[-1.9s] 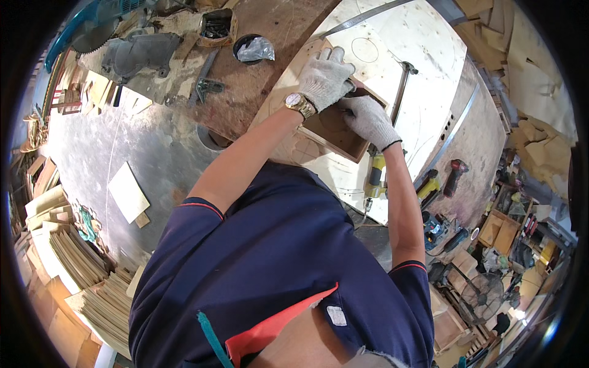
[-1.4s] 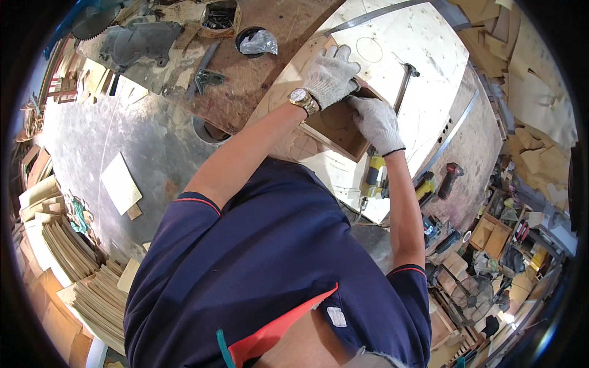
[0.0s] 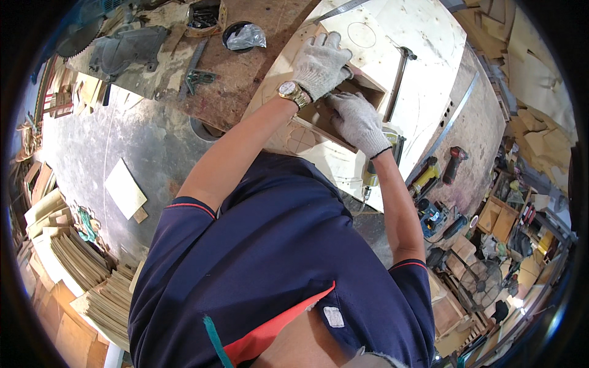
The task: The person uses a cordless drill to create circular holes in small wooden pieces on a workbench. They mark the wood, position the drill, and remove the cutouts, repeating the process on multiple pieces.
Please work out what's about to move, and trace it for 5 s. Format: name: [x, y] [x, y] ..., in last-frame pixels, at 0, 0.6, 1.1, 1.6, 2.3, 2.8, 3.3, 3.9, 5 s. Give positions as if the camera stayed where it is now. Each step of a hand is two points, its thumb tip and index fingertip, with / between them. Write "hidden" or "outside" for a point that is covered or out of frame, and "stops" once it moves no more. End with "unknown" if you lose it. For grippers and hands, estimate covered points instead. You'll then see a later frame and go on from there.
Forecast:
right hand: [329, 109]/[329, 103] [347, 109]/[348, 107] [349, 99]/[354, 95] [350, 96]/[350, 90] [328, 105]/[328, 100] [336, 113]/[332, 112] [344, 107]/[342, 104] [337, 101]/[331, 92] [330, 114]/[334, 110]

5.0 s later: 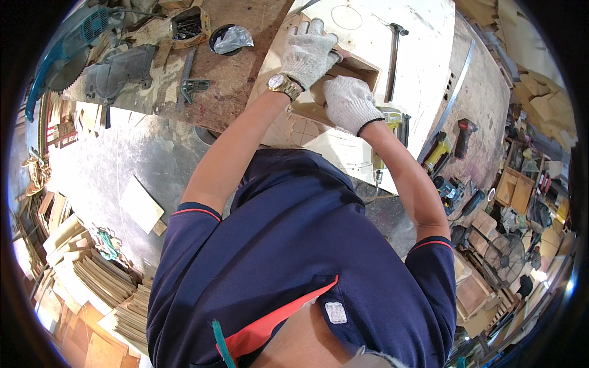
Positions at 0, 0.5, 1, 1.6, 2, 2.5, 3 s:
wooden box with round hole: [329, 85] [332, 91] [332, 90] [379, 86] [386, 136] [438, 83] [433, 73]
blue and silver marker pen: hidden hidden [425, 122] [414, 162] [411, 174] [435, 74] [392, 118]
left hand: [337, 55]/[331, 40] [345, 56]/[328, 43] [318, 55]/[281, 42] [344, 78]/[336, 61] [359, 120]/[354, 104] [294, 119]/[304, 99] [290, 116]/[290, 113]
right hand: [328, 102]/[331, 98] [315, 87]/[320, 87] [431, 121]/[420, 113] [425, 153]/[410, 145] [421, 170]/[398, 149] [428, 81]/[438, 82] [403, 102]/[383, 104]

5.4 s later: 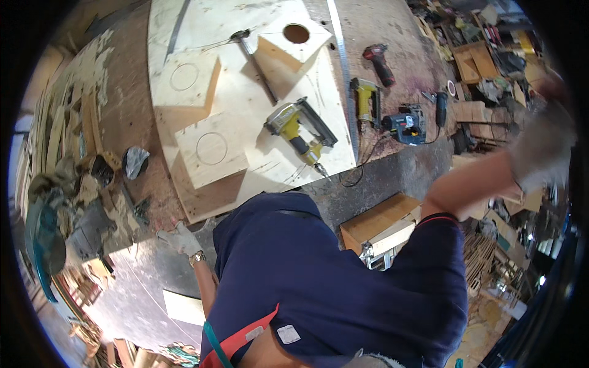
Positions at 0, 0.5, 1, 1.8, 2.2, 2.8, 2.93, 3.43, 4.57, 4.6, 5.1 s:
red and black cordless drill: [378, 62] [378, 62] [378, 62] [378, 62] [378, 62] [359, 55] [368, 61] [365, 108] [279, 181] [279, 181] [294, 175]
left hand: [174, 215]/[158, 219] [164, 174]/[151, 167] [174, 172]/[165, 170] [148, 93]/[127, 84] [207, 108]/[199, 96] [191, 142]/[184, 149] [188, 141]/[179, 146] [198, 143]/[192, 145] [235, 140]/[214, 135] stops

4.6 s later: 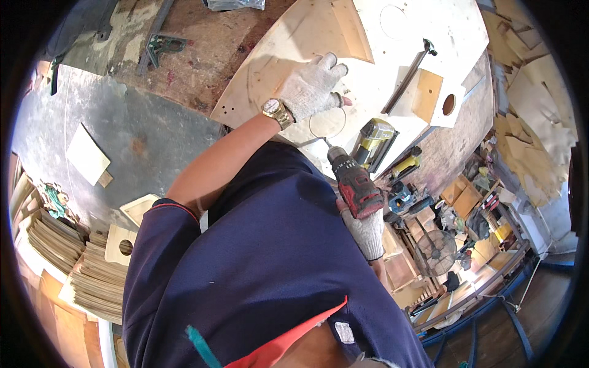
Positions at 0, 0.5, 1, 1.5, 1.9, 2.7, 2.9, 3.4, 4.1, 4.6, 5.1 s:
red and black cordless drill: [355, 184] [356, 181] [358, 181] [358, 182] [357, 182] [350, 173] [345, 168] [370, 191] [427, 125] [420, 113] [425, 112]
left hand: [348, 103]/[338, 74] [349, 101]/[340, 72] [349, 101]/[341, 72] [349, 101]/[340, 73] [348, 101]/[340, 74] [346, 102]/[339, 73] [346, 102]/[338, 74] [341, 101]/[331, 75] [405, 36]/[396, 19] [408, 41]/[398, 24] [408, 43]/[400, 23]
right hand: [335, 202]/[355, 184] [336, 203]/[353, 184] [337, 202]/[353, 184] [337, 203]/[354, 187] [339, 203]/[353, 183] [339, 193]/[348, 181] [332, 189]/[346, 176] [359, 208]/[371, 192] [417, 141]/[427, 121] [413, 126]/[417, 109] [416, 125]/[418, 110]

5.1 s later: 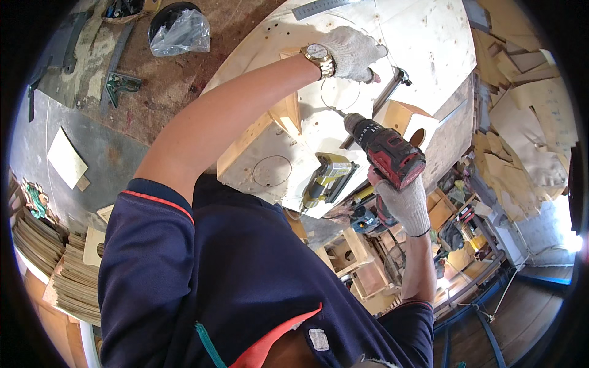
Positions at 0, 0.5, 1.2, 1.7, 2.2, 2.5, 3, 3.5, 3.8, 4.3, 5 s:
wooden box with drawn circle: [268, 166] [268, 166] [268, 166] [268, 166] [268, 166] [268, 166] [268, 166] [268, 166] [268, 166] [268, 166] [283, 184]
red and black cordless drill: [387, 153] [391, 152] [390, 146] [388, 147] [371, 136] [382, 138] [424, 212] [408, 172] stops
blue and black jigsaw: [365, 219] [365, 219] [365, 219] [365, 219] [365, 219] [365, 219] [365, 219] [365, 219] [365, 219] [372, 217] [336, 301]
left hand: [376, 79]/[371, 54] [376, 79]/[372, 55] [376, 79]/[372, 54] [377, 81]/[371, 54] [376, 80]/[371, 53] [374, 81]/[368, 52] [366, 71]/[359, 38] [352, 38]/[366, 14] [239, 94]/[220, 71] [216, 132]/[203, 124] [289, 132]/[277, 125]
right hand: [369, 176]/[375, 157] [374, 175]/[378, 160] [378, 171]/[387, 149] [378, 172]/[385, 153] [370, 154]/[382, 141] [373, 165]/[381, 149] [404, 213]/[411, 209] [395, 181]/[403, 186] [368, 219]/[365, 222] [366, 219]/[367, 212] [328, 268]/[345, 257]

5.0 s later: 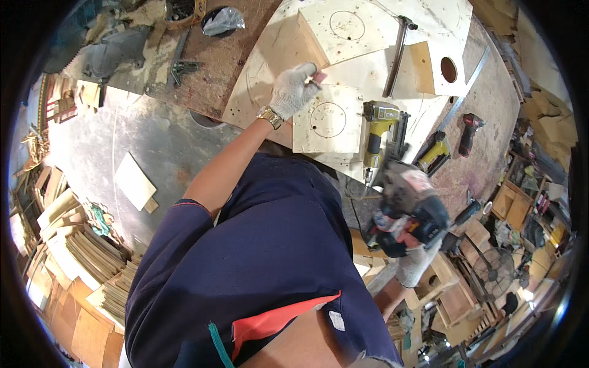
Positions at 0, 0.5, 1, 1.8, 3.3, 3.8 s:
blue and black jigsaw: [408, 212] [280, 142] [267, 133] [278, 131] [277, 127] [271, 124]
left hand: [324, 78]/[314, 77] [326, 81]/[314, 88] [319, 76]/[313, 77] [319, 76]/[316, 78] [302, 80]/[298, 81] [295, 82]/[293, 86]
right hand: [403, 232]/[421, 217] [355, 215]/[362, 195] [365, 207]/[371, 186] [361, 193]/[360, 172] [346, 194]/[351, 171] [338, 193]/[345, 170]

